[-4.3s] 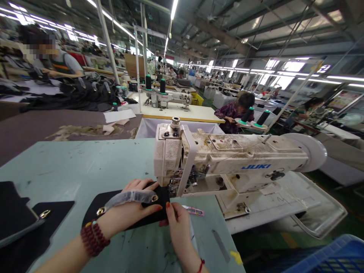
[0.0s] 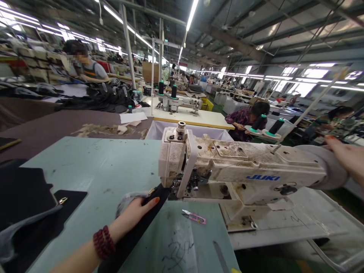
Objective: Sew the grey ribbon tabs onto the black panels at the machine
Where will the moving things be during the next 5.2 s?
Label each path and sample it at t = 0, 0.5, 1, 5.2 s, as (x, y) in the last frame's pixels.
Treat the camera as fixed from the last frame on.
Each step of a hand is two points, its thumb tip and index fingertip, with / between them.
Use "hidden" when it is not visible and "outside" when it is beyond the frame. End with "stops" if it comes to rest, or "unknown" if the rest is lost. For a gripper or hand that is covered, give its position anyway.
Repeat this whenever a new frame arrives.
black panel with grey handle: (138, 224) (138, 222) (134, 224) (147, 171)
black panel with grey handle: (23, 194) (23, 194) (23, 194) outside
left hand: (159, 197)/(158, 200) (158, 196)/(158, 205) (164, 189)/(170, 183) (2, 186)/(4, 176)
right hand: (324, 146)/(328, 154) (341, 172)/(325, 177) (324, 204)/(324, 199) unknown

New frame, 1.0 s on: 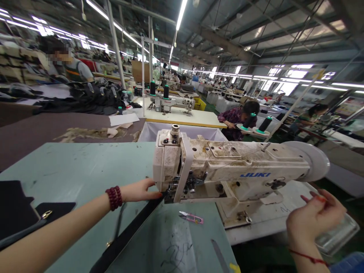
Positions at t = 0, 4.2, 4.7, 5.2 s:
black panel with grey handle: (131, 230) (142, 174) stops
black panel with grey handle: (14, 206) outside (99, 256) (111, 242)
left hand: (161, 192)/(167, 185) outside unknown

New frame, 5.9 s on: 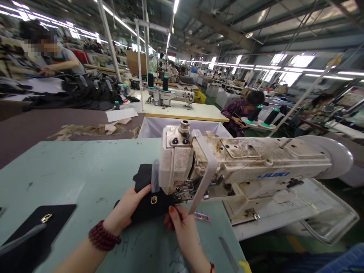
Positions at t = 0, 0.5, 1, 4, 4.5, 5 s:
black panel with grey handle: (149, 206) (148, 205) (147, 203) (140, 208) (141, 207) (140, 228)
left hand: (155, 186)/(155, 184) (154, 188)/(158, 191) (156, 201)/(156, 203) (159, 215)/(157, 212) (160, 217)/(160, 215) unknown
right hand: (172, 206)/(168, 220) (172, 207)/(165, 220) (172, 202)/(165, 215) (332, 149)/(320, 158) (336, 144)/(330, 152) (235, 221)/(231, 209)

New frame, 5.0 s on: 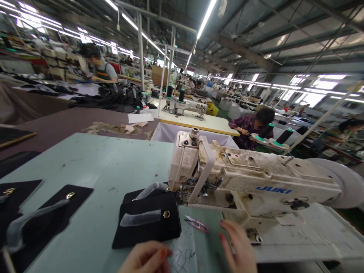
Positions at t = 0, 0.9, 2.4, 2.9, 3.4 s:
black panel with grey handle: (149, 193) (91, 184) (135, 218) (137, 207) (138, 204)
pink thread snips: (196, 224) (159, 195) (207, 224) stops
right hand: (232, 232)/(229, 220) (160, 199)/(163, 201) (173, 214)/(168, 228) (175, 204)/(169, 215) (173, 212)/(168, 225)

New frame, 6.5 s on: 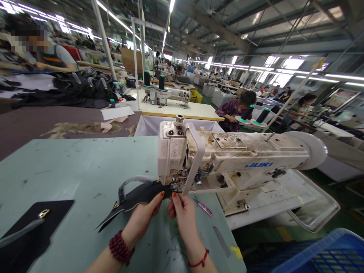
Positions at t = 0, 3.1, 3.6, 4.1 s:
black panel with grey handle: (136, 199) (141, 218) (142, 216) (152, 226)
left hand: (163, 193)/(153, 210) (166, 191)/(168, 198) (166, 203)/(167, 213) (163, 191)/(166, 188)
right hand: (173, 193)/(169, 201) (297, 131)/(302, 139) (314, 141)/(313, 149) unknown

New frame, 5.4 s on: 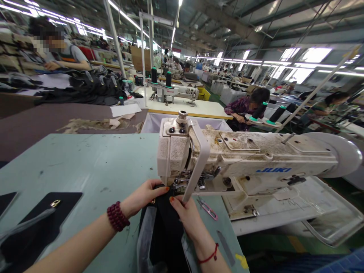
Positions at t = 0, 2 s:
left hand: (170, 188)/(172, 190) (166, 207)/(169, 205)
right hand: (170, 197)/(174, 209) (173, 222)/(172, 237)

